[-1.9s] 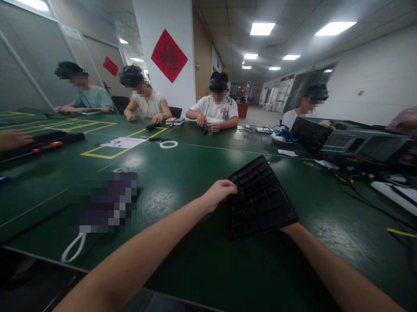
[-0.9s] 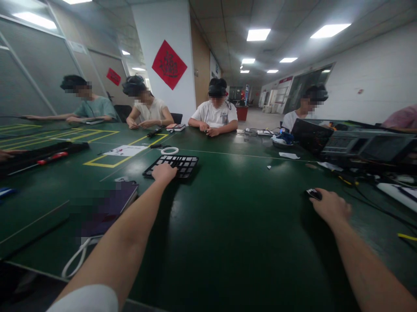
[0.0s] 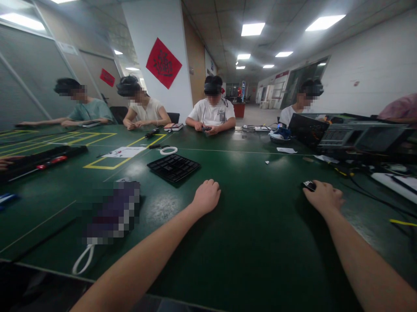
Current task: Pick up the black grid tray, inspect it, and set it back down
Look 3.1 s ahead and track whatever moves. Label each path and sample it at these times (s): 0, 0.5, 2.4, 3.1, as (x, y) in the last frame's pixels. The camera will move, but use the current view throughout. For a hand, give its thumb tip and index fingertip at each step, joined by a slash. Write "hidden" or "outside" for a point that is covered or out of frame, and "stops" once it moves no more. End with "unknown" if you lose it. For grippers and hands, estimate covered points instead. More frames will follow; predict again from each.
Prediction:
left hand: (219, 190)/(217, 190) (216, 198)/(212, 195) unknown

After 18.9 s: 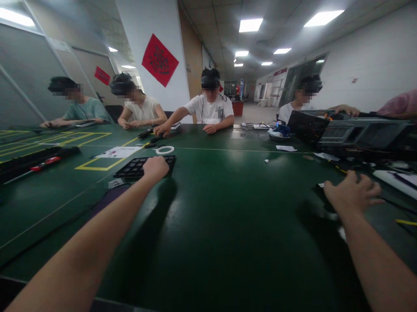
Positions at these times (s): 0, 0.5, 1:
right hand: (328, 179)/(347, 173) (321, 182)/(333, 178) (320, 182)/(331, 180)

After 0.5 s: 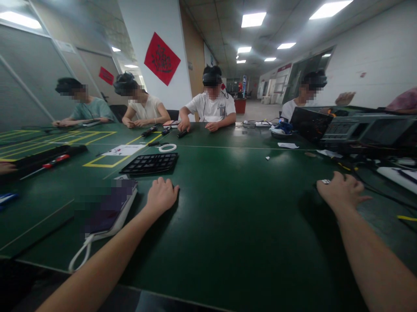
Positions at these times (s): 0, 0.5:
left hand: (178, 186)/(169, 187) (168, 187)/(164, 189)

